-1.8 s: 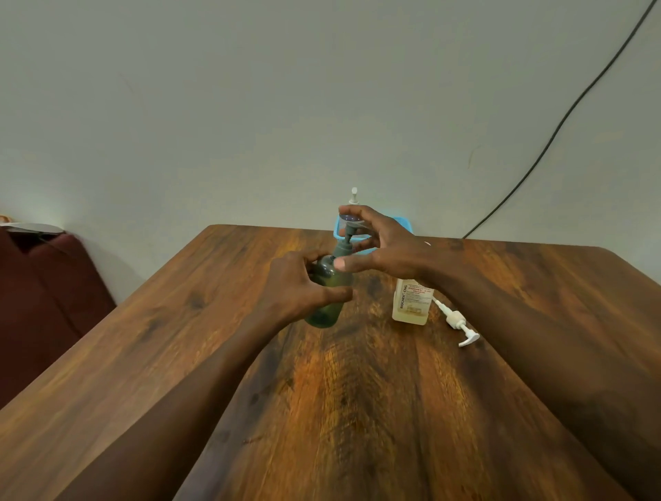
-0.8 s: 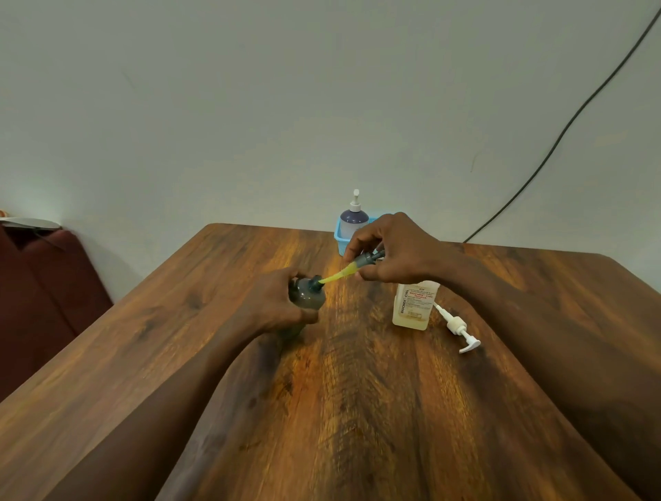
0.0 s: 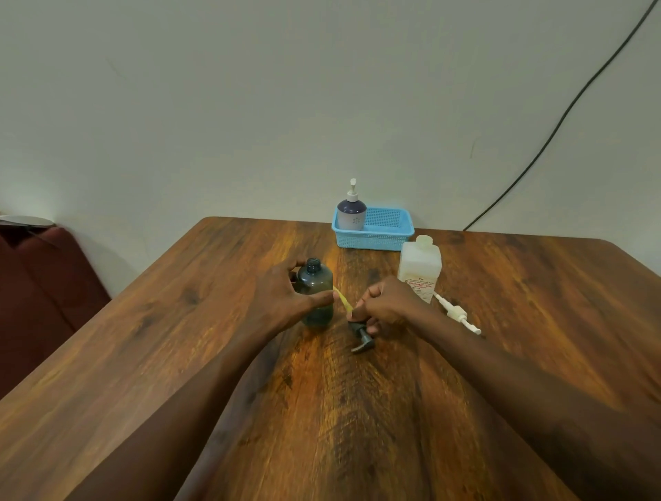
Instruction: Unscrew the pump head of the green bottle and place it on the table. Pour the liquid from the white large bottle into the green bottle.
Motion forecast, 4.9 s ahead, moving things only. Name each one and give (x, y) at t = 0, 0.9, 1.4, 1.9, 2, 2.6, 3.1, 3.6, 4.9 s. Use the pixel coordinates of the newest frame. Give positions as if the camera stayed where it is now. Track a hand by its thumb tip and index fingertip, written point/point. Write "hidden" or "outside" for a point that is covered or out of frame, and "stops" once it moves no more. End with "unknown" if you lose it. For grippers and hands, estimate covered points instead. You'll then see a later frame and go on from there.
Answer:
green bottle: (315, 293) (372, 269) (374, 267) (371, 270) (370, 270) (365, 271) (364, 271) (365, 272) (363, 276)
large white bottle: (419, 273) (419, 273) (426, 266) (431, 227) (429, 225) (419, 222) (419, 220) (419, 217) (423, 216)
left hand: (337, 294)/(309, 263) (395, 272)/(369, 234) (396, 268)/(371, 231) (396, 272)/(371, 231) (395, 272)/(370, 231) (389, 270)/(361, 229) (390, 269)/(360, 228) (389, 271)/(360, 229) (388, 276)/(360, 236)
right hand: (352, 316)/(360, 313) (411, 259)/(438, 229) (401, 269)/(423, 237) (397, 246)/(416, 210) (398, 245)/(416, 208) (400, 246)/(405, 202) (404, 244)/(406, 200) (405, 240)/(406, 196) (408, 239)/(404, 199)

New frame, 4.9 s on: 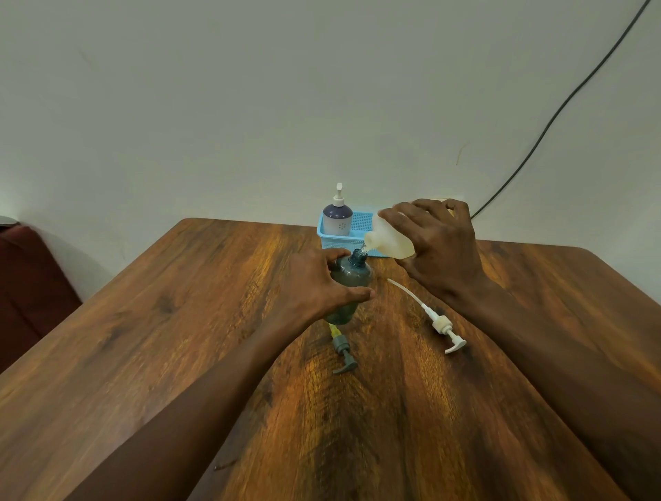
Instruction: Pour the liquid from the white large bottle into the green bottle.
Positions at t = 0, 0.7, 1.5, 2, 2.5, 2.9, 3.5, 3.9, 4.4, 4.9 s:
large white bottle: (411, 230) (411, 229) (410, 228) (411, 227) (411, 225) (411, 224) (411, 220) (411, 217) (409, 212) (410, 223)
right hand: (395, 249)/(392, 208) (397, 247)/(391, 210) (400, 246)/(390, 209) (402, 245)/(389, 211) (404, 246)/(387, 213) (403, 245)/(387, 213) (402, 242)/(383, 214) (398, 237)/(376, 218) stops

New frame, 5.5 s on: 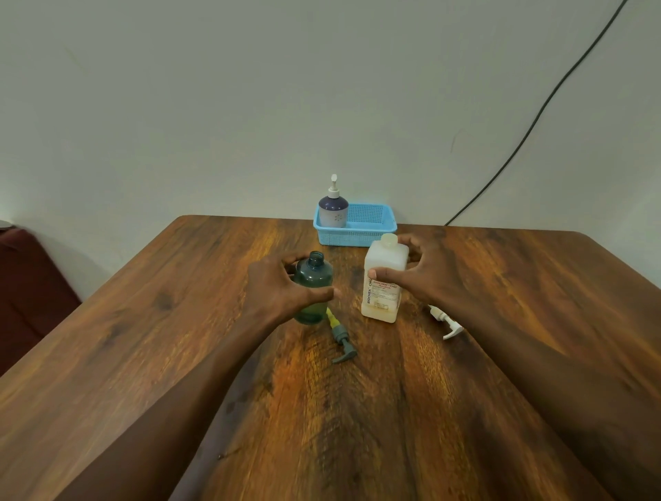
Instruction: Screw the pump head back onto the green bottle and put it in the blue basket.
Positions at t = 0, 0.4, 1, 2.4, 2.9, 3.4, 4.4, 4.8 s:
green bottle: (312, 288) (309, 294) (282, 303) (288, 302) (299, 296) (305, 283) (321, 268) (328, 265)
dark green pump head with yellow tube: (340, 334) (340, 334) (338, 335) (319, 211) (310, 225) (309, 234) (331, 222) (337, 219)
left hand: (337, 287)/(311, 252) (331, 294)/(306, 259) (307, 305)/(284, 269) (309, 300)/(287, 263) (325, 292)/(298, 252) (332, 277)/(287, 228) (348, 264)/(327, 231) (354, 260)/(331, 226)
right hand: (372, 271)/(395, 237) (375, 283)/(398, 238) (344, 337)/(318, 335) (326, 222)/(319, 196) (318, 239)/(304, 216) (302, 250)/(312, 229) (321, 237)/(326, 187) (330, 235)/(334, 179)

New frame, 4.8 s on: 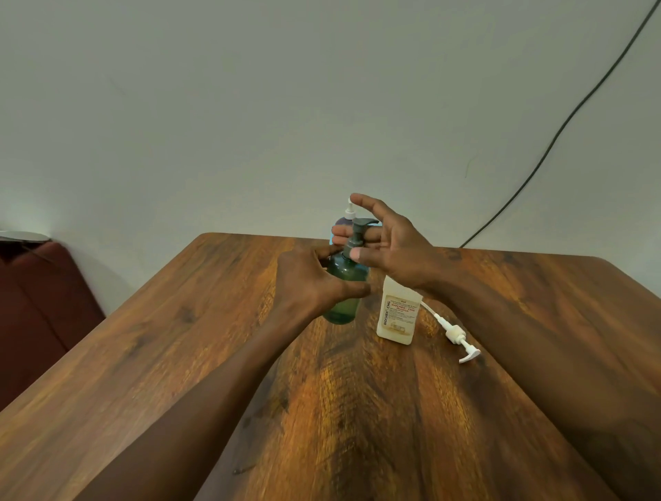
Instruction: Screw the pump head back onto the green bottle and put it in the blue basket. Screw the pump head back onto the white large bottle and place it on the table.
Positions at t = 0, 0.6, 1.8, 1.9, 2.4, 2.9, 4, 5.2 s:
green bottle: (345, 285) (356, 282) (401, 210) (400, 211) (394, 231) (391, 237) stops
dark green pump head with yellow tube: (355, 242) (365, 233) (409, 173) (408, 175) (400, 200) (394, 210) (399, 218) (399, 218)
large white bottle: (400, 307) (400, 307) (400, 307) (400, 307) (400, 307) (400, 307) (398, 301) (347, 291)
white pump head with tube: (455, 335) (455, 335) (455, 335) (455, 335) (455, 335) (455, 335) (451, 332) (432, 194)
left hand: (371, 281)/(348, 248) (385, 268)/(358, 243) (425, 200)/(402, 190) (421, 202)/(399, 192) (409, 228)/(389, 217) (404, 239)/(380, 219) (417, 305)/(400, 264) (371, 290)/(346, 256)
right hand: (348, 256)/(352, 203) (353, 238)/(361, 205) (396, 176)/(403, 177) (395, 180)/(402, 181) (388, 206)/(395, 209) (382, 220)/(392, 217) (461, 338)/(435, 340) (443, 187)/(441, 177)

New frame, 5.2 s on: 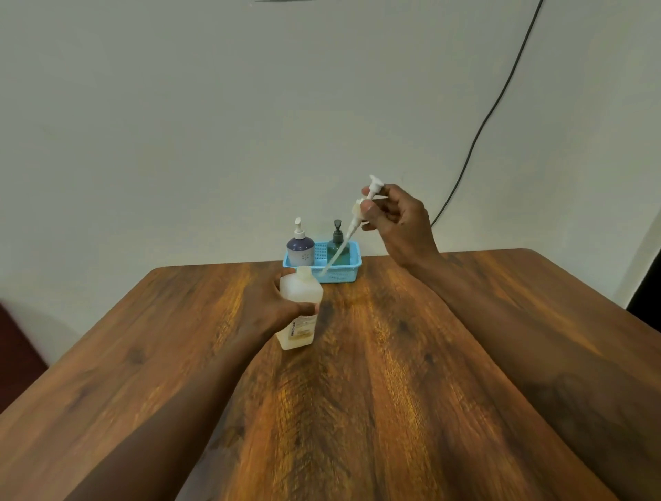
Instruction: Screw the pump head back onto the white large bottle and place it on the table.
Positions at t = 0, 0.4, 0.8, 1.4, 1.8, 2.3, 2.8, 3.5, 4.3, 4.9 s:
large white bottle: (299, 309) (308, 309) (313, 308) (332, 280) (334, 276) (334, 274) (339, 276) (338, 274) (343, 269) (359, 261)
white pump head with tube: (360, 210) (358, 203) (354, 207) (333, 225) (342, 220) (339, 221) (340, 219) (340, 218) (352, 217) (364, 210)
left hand: (319, 305)/(293, 275) (328, 307)/(302, 270) (326, 304)/(303, 268) (351, 264)/(321, 232) (357, 259)/(327, 227) (354, 257)/(333, 232) (354, 255)/(337, 228) (353, 252)/(338, 232) (364, 252)/(341, 224) (381, 244)/(355, 219)
right hand: (365, 204)/(364, 195) (365, 195)/(363, 187) (358, 202)/(355, 195) (326, 230)/(339, 225) (332, 223)/(339, 203) (327, 227)/(338, 215) (336, 227)/(340, 206) (330, 226)/(345, 217) (330, 221)/(350, 216) (353, 215)/(369, 191)

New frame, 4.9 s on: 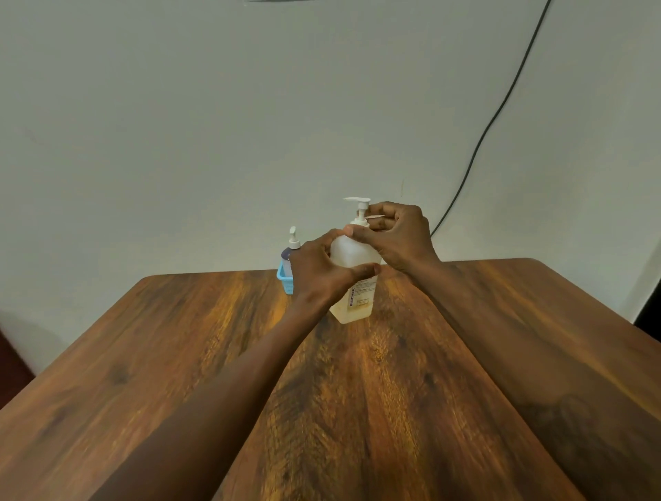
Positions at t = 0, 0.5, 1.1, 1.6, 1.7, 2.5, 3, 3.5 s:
large white bottle: (354, 276) (386, 277) (414, 262) (421, 244) stops
white pump head with tube: (359, 222) (385, 225) (419, 215) (427, 209) (427, 210) (429, 218) stops
left hand: (377, 259)/(349, 231) (398, 260)/(383, 237) (428, 253)/(407, 235) (436, 235)/(419, 219) (437, 235)/(423, 220) (431, 239)/(423, 222) (427, 246)/(408, 226) (423, 247)/(411, 229)
right hand: (347, 228)/(364, 201) (384, 208)/(382, 183) (399, 209)/(414, 214) (416, 210)/(424, 201) (417, 219)/(426, 210) (421, 223)/(430, 217) (425, 236)/(435, 224) (436, 242)/(438, 227)

